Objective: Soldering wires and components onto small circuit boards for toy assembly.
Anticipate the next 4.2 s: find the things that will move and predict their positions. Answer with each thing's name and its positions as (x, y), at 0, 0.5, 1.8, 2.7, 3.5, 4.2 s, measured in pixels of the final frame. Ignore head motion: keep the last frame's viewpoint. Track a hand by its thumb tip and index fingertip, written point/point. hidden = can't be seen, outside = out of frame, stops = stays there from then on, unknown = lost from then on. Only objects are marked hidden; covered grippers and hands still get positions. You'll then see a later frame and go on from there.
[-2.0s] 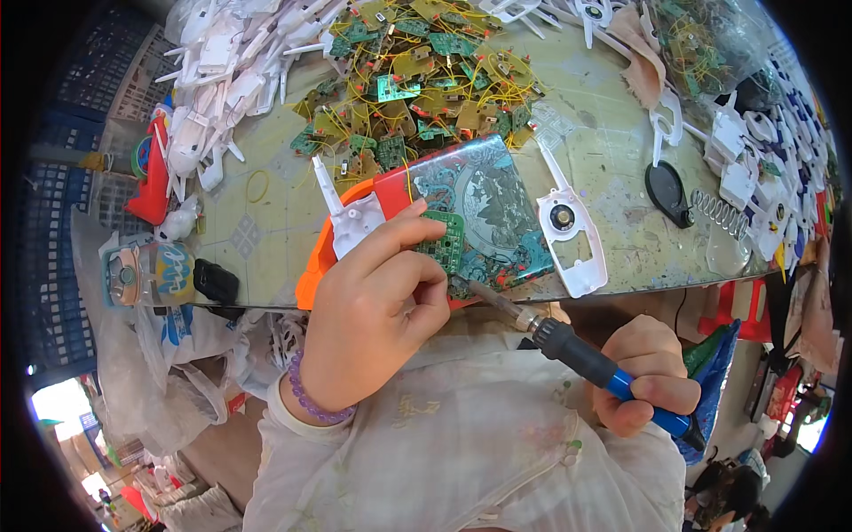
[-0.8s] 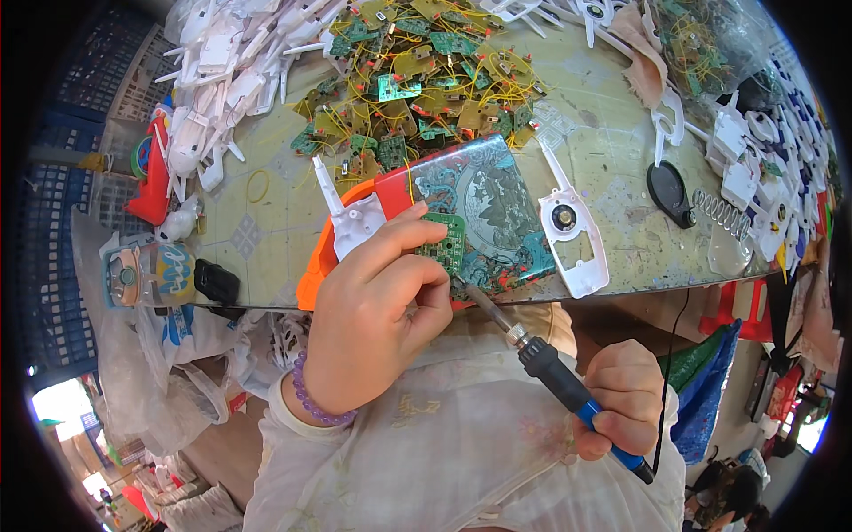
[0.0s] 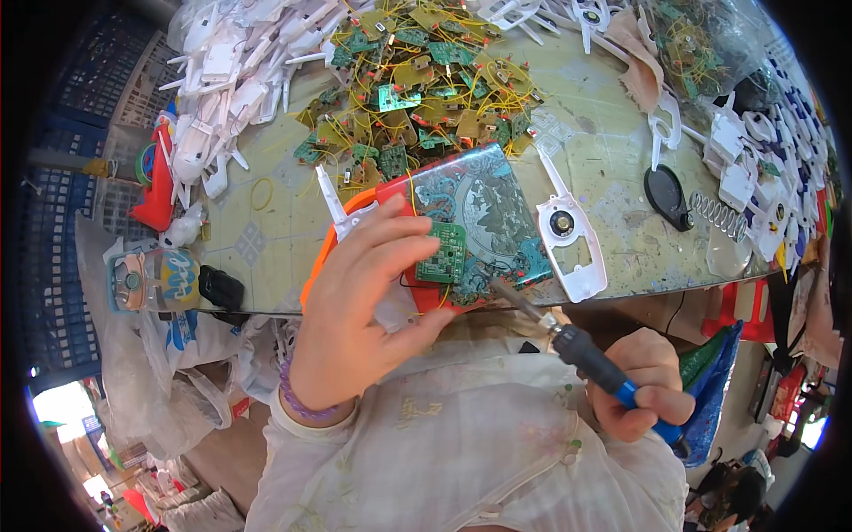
blue and black soldering iron: (594, 363) (628, 355) (580, 372) (552, 395) (574, 394) (780, 285)
white toy back shell with antenna: (373, 259) (374, 265) (363, 234) stops
left hand: (436, 311)/(433, 245) (390, 289)/(381, 268) unknown
right hand: (637, 434)/(644, 393) (676, 406)/(676, 369) (618, 434)/(630, 390) (557, 451)/(588, 428) (579, 458)/(612, 431) (793, 283)/(784, 287)

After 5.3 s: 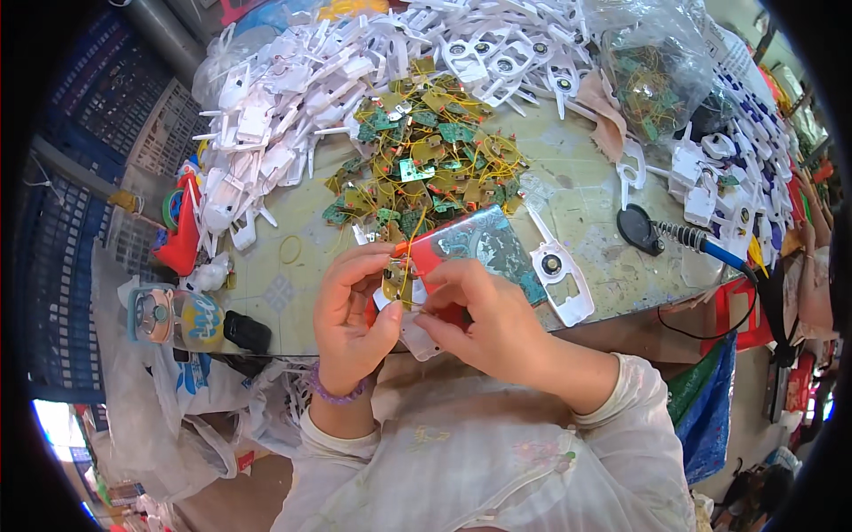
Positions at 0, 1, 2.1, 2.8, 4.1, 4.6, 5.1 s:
blue and black soldering iron: (703, 245) (703, 245) (703, 245) (703, 314) (587, 323) (583, 320) (572, 338)
white toy back shell with antenna: (407, 317) (409, 299) (433, 346) stops
white toy front shell with speaker: (559, 278) (548, 259) (500, 277) stops
left hand: (395, 308)/(383, 256) (428, 322)/(433, 314) (451, 287)/(449, 282) (470, 275)/(464, 273) stops
right hand: (428, 323)/(436, 272) (523, 289)/(526, 271) (711, 275)/(728, 277) (744, 347)/(747, 339) (613, 353)/(625, 335) (595, 347)/(609, 327) (584, 377)/(603, 366)

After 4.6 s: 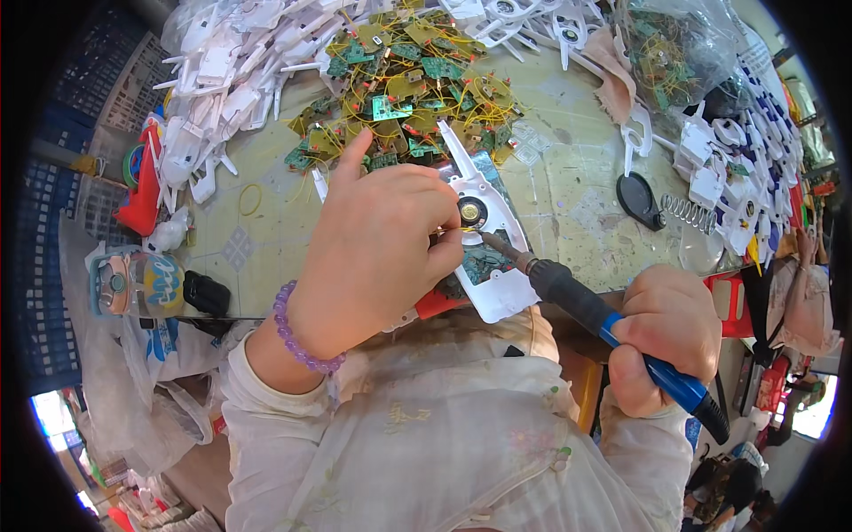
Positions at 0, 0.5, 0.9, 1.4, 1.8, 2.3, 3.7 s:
blue and black soldering iron: (592, 314) (574, 332) (609, 323) (586, 330) (582, 321) (577, 324) (594, 312)
right hand: (599, 344)/(623, 327) (580, 374)/(606, 368) (616, 384)/(646, 361) (594, 372)/(624, 356) (589, 362)/(617, 349) (584, 367)/(615, 351) (594, 340)/(622, 328)

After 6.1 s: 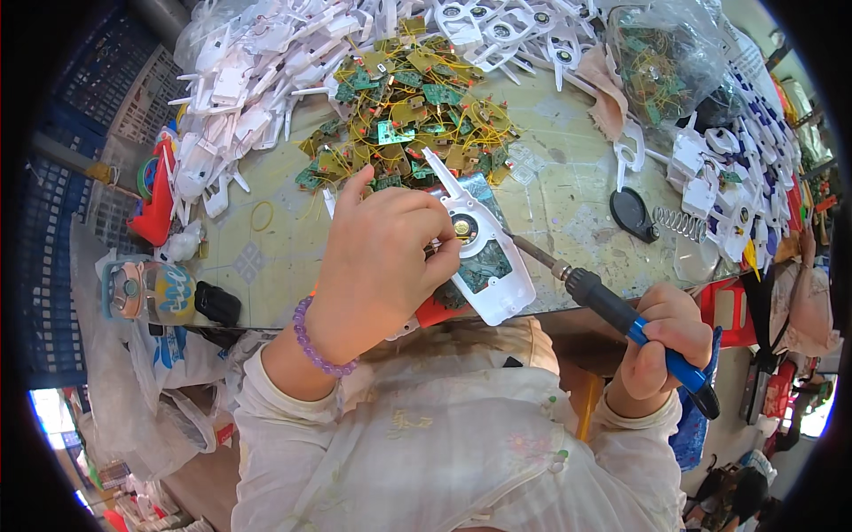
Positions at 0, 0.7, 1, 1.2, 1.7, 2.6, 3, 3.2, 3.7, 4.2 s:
blue and black soldering iron: (615, 310) (626, 304) (607, 305) (601, 308) (595, 307) (585, 315) (583, 318) (583, 317) (582, 319) (611, 307)
left hand: (447, 245)/(438, 242) (429, 258)/(429, 252) (449, 251)/(444, 251) (448, 250)/(445, 247) (447, 253)/(446, 255) (447, 260)/(447, 258) unknown
right hand: (634, 349)/(653, 327) (657, 336)/(658, 316) (636, 339)/(644, 318) (614, 333)/(629, 319) (604, 329)/(610, 322) (592, 345)/(606, 333) (587, 347)/(604, 335) (587, 345)/(605, 333) (588, 345)/(604, 335) (615, 335)/(641, 322)

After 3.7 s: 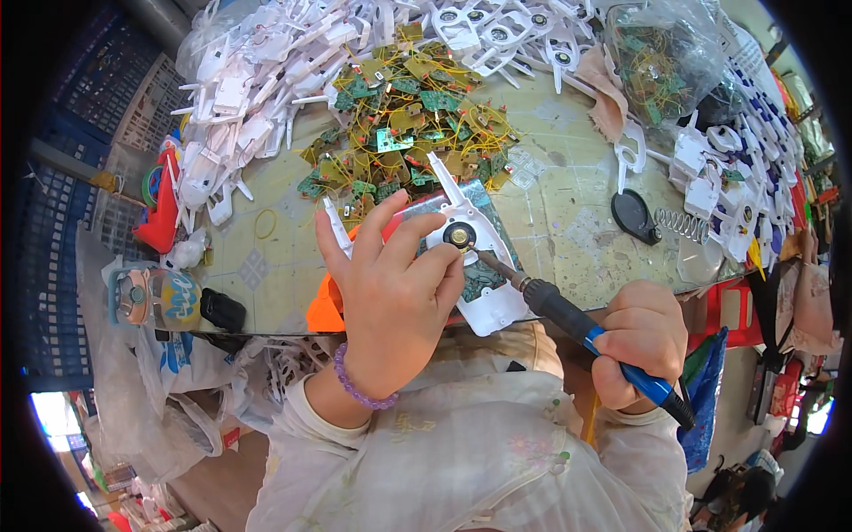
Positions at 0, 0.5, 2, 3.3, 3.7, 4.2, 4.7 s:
blue and black soldering iron: (576, 325) (605, 312) (706, 237) stops
green circuit board with yellow wires: hidden hidden (378, 273) (379, 286) (319, 285) hidden hidden
white toy back shell with antenna: (343, 239) (343, 239) (378, 295) (373, 285) (346, 293) (264, 388) hidden
white toy front shell with speaker: (473, 261) (473, 261) (462, 264) (365, 272) (315, 282) (257, 386) hidden
left hand: (449, 261)/(446, 261) (448, 262)/(445, 262) (332, 281)/(354, 252) (327, 209)/(351, 207) (268, 216)/(292, 208) (258, 364)/(258, 361) (265, 331)/(275, 318)
right hand: (585, 351)/(600, 340) (613, 340)/(639, 327) (495, 324)/(507, 295) (387, 363)/(368, 349) (416, 404)/(395, 405) (468, 378)/(458, 381) (470, 368)/(464, 371)

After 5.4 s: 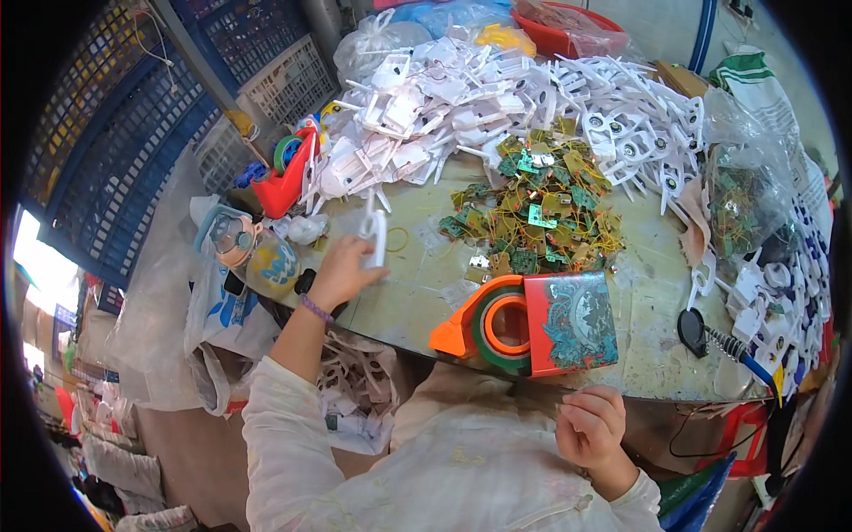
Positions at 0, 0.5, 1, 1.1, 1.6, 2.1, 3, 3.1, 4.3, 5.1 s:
white toy front shell without speaker: (373, 237) (391, 243) stops
white toy back shell with antenna: hidden (332, 169) (438, 238) (475, 272) (481, 342) (502, 330) stops
green circuit board with yellow wires: hidden hidden hidden hidden hidden (590, 249) (589, 224) (589, 225) (593, 260) (573, 298)
left hand: (383, 273)/(369, 253) (342, 195)/(335, 158) (406, 249)/(431, 240) (441, 272)/(453, 259) (484, 308)/(488, 299) (516, 290)/(524, 267) (567, 227)/(568, 222) (568, 230)/(570, 224) (558, 266)/(570, 250) (560, 305)/(568, 277)
right hand: (561, 409)/(566, 407) (564, 410)/(568, 408) (560, 397)/(566, 393) (562, 400)/(566, 396) (584, 373)/(590, 368) (591, 255)/(596, 247) (605, 233)/(606, 219) (604, 234)/(604, 218) (600, 275)/(602, 257) (582, 311)/(587, 285)

